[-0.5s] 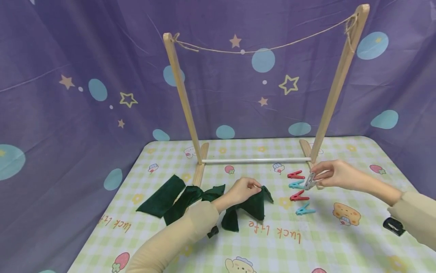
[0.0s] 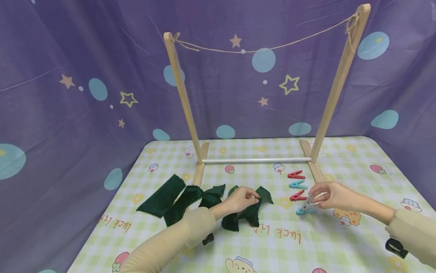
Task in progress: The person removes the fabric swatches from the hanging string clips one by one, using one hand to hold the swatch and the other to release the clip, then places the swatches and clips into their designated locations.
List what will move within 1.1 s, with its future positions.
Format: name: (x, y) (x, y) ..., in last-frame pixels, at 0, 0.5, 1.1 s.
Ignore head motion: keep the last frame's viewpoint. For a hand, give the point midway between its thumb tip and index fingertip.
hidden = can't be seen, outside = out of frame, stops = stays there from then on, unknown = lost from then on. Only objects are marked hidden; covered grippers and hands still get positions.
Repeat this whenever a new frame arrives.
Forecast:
gray clothespin: (308, 202) (309, 218) (309, 221)
left hand: (254, 200) (254, 206) (253, 212)
right hand: (309, 201) (310, 214) (310, 220)

